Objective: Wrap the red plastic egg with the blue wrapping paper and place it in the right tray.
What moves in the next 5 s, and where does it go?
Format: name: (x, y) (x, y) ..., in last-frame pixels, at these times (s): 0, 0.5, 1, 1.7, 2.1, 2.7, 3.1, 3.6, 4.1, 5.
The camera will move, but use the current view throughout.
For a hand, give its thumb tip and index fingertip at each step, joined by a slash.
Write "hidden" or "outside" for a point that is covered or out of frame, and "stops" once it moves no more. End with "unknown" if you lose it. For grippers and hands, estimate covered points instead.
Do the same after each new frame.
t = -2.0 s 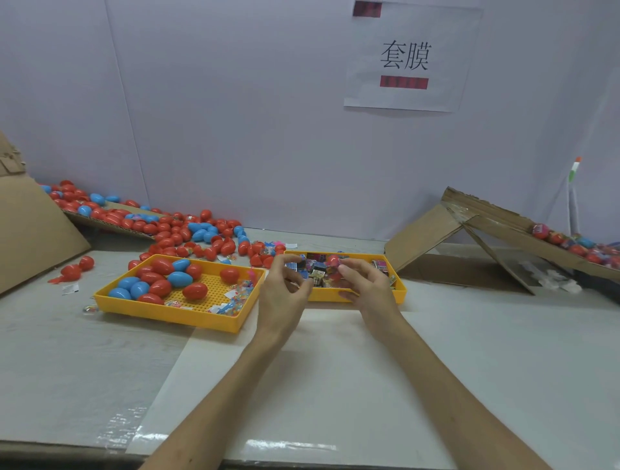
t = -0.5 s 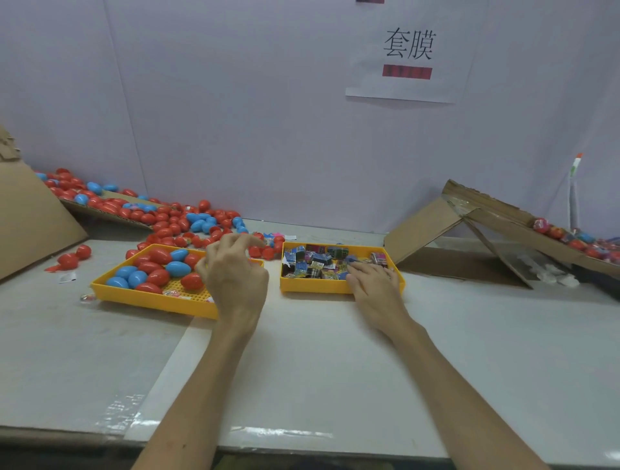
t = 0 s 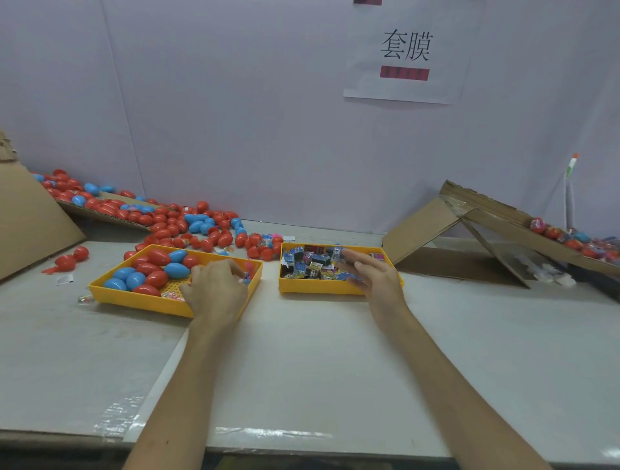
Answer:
red plastic egg: (211, 274) (229, 267) (295, 267) (316, 275) stops
blue printed wrapper: (349, 266) (350, 261) (334, 270) (329, 276) (326, 279) (326, 279) (328, 279) (326, 281) (325, 276) (323, 273)
left hand: (237, 280)/(239, 272) (234, 275)/(234, 258) (292, 264)/(291, 246) (311, 268)/(312, 258) (314, 269)/(313, 262) (316, 274)/(315, 265) (317, 272)/(317, 265) (316, 275)/(318, 263) (316, 274)/(314, 263) (317, 276)/(314, 268)
right hand: (355, 266)/(343, 252) (349, 263)/(348, 247) (339, 267)/(339, 256) (334, 281)/(328, 266) (330, 278)/(326, 268) (331, 274)/(329, 269) (334, 274)/(332, 269) (332, 279)/(327, 272) (336, 276)/(328, 263) (317, 283)/(321, 260)

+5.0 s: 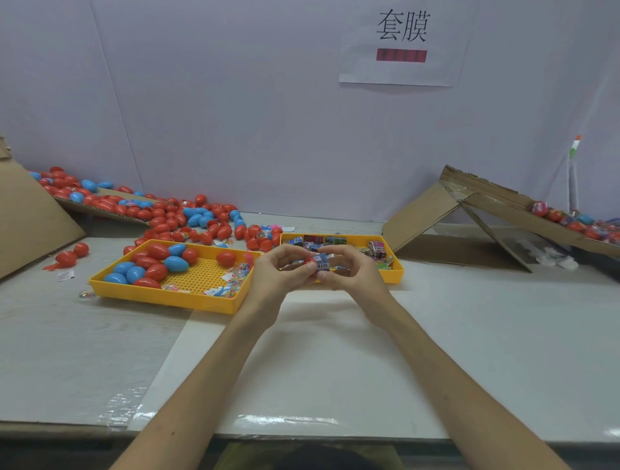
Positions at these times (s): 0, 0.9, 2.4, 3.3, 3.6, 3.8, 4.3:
red plastic egg: (314, 266) (309, 259) (313, 258) (312, 259) (315, 259) (315, 258) (316, 253)
blue printed wrapper: (322, 262) (307, 249) stops
left hand: (316, 265)/(312, 257) (304, 257)/(306, 253) (307, 256)/(315, 254) (307, 255)/(314, 252) (310, 257)/(316, 253) (311, 259)/(316, 254) (308, 251)/(317, 248)
right hand: (316, 272)/(319, 249) (309, 270)/(315, 249) (315, 266)/(318, 251) (314, 269)/(314, 244) (318, 265)/(318, 245) (318, 264)/(319, 246) (324, 253)/(321, 236)

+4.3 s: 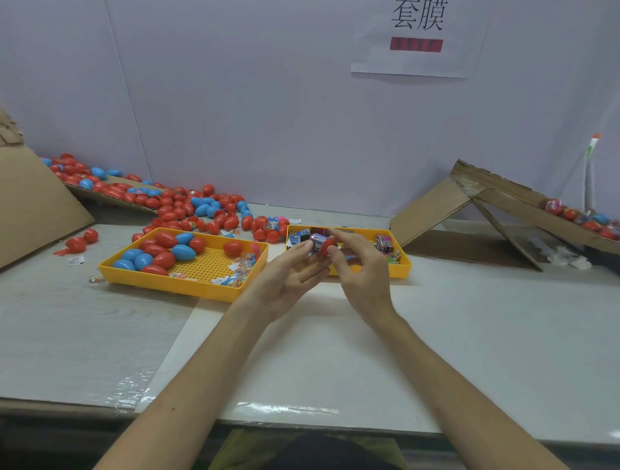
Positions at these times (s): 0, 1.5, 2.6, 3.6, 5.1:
red plastic egg: (324, 245) (320, 248) (319, 248) (317, 251) (349, 231)
blue printed wrapper: (318, 242) (319, 248) (319, 247) (315, 251) (355, 231)
left hand: (315, 242)/(325, 240) (314, 248)/(323, 242) (314, 242)/(327, 243) (306, 244)/(326, 250) (260, 233)/(266, 229)
right hand: (331, 245)/(329, 228) (327, 249)/(326, 238) (327, 249)/(328, 237) (326, 252)/(326, 237) (363, 224)/(353, 220)

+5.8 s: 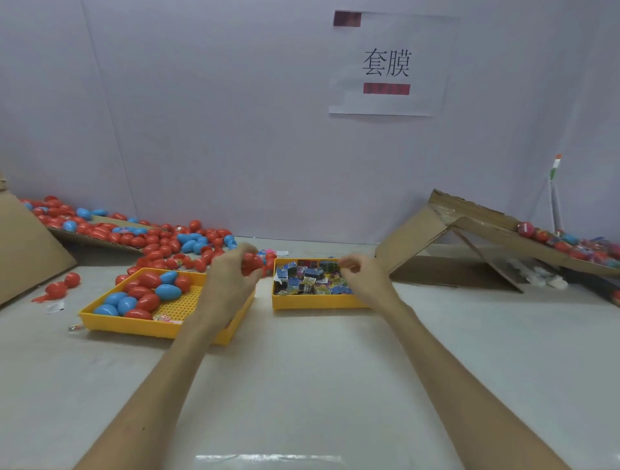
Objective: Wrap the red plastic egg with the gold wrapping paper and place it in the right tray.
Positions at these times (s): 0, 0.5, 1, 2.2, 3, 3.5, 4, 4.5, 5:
red plastic egg: (251, 265) (292, 286) (288, 283) (282, 290) (280, 292) (282, 292) (309, 325) (302, 323) (288, 297)
gold wrapper: (308, 285) (308, 285) (308, 285) (311, 284) (315, 285) (323, 276) (330, 272) (326, 272) (309, 287)
dark blue printed wrapper: hidden hidden hidden (307, 285) (306, 286) (307, 286) (331, 331) (324, 323) (322, 321)
left hand: (261, 268)/(258, 250) (300, 291)/(300, 275) (297, 289)/(294, 271) (301, 283)/(302, 274) (303, 285)/(302, 283) (301, 288)/(298, 289) (323, 326)/(318, 322) (319, 332)/(319, 310) (314, 289)/(312, 297)
right hand: (344, 269)/(336, 265) (326, 279)/(318, 272) (319, 287)/(313, 290) (320, 280)/(310, 276) (318, 280)/(316, 277) (331, 268)/(327, 268) (343, 265)/(339, 266) (326, 284)/(331, 264) (311, 294)/(314, 283)

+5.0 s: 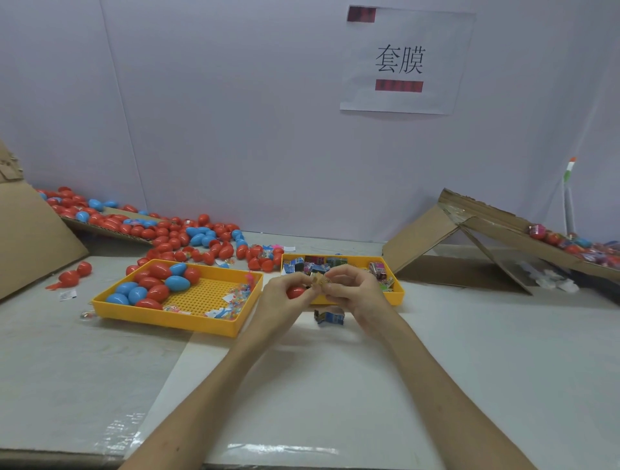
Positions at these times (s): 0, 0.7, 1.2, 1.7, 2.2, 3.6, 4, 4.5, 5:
left hand: (322, 284)/(320, 292) (312, 280)/(311, 288) (307, 291)/(306, 302) (309, 277)/(314, 286) (297, 281)/(303, 274) (303, 273)/(306, 280) (303, 272)/(305, 281) (305, 277)/(307, 282) (305, 278)/(309, 278)
right hand: (319, 289)/(322, 278) (322, 278)/(320, 280) (319, 282)/(318, 285) (326, 275)/(324, 278) (323, 276)/(321, 280) (317, 284)/(313, 284) (317, 284)/(311, 284) (311, 289)/(313, 285) (305, 293)/(320, 278)

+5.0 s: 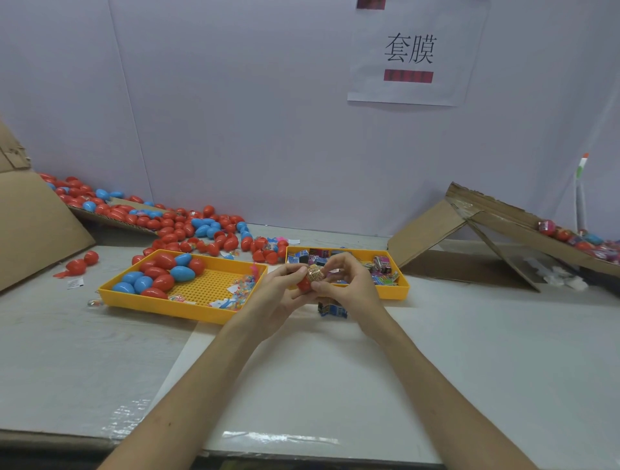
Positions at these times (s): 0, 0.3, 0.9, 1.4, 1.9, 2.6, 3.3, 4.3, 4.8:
red plastic egg: (306, 282) (303, 276) (302, 274) (304, 270) (307, 269) (305, 267) (307, 267) (311, 265) (312, 263)
gold wrapper: (315, 274) (308, 266) (304, 264) (305, 259) (306, 258) (305, 256) (306, 257) (310, 253) (311, 253)
left hand: (309, 270)/(314, 270) (304, 266)/(315, 267) (299, 262)/(314, 263) (303, 260)/(325, 264) (303, 259)/(318, 258) (304, 258)/(324, 264) (303, 259)/(322, 263) (307, 257)/(329, 258) (307, 256)/(331, 259)
right hand: (309, 285)/(324, 271) (309, 278)/(314, 273) (304, 282)/(309, 269) (311, 278)/(313, 267) (314, 275)/(307, 250) (314, 271)/(314, 260) (315, 274)/(309, 254) (315, 267)/(318, 249) (313, 270)/(322, 256)

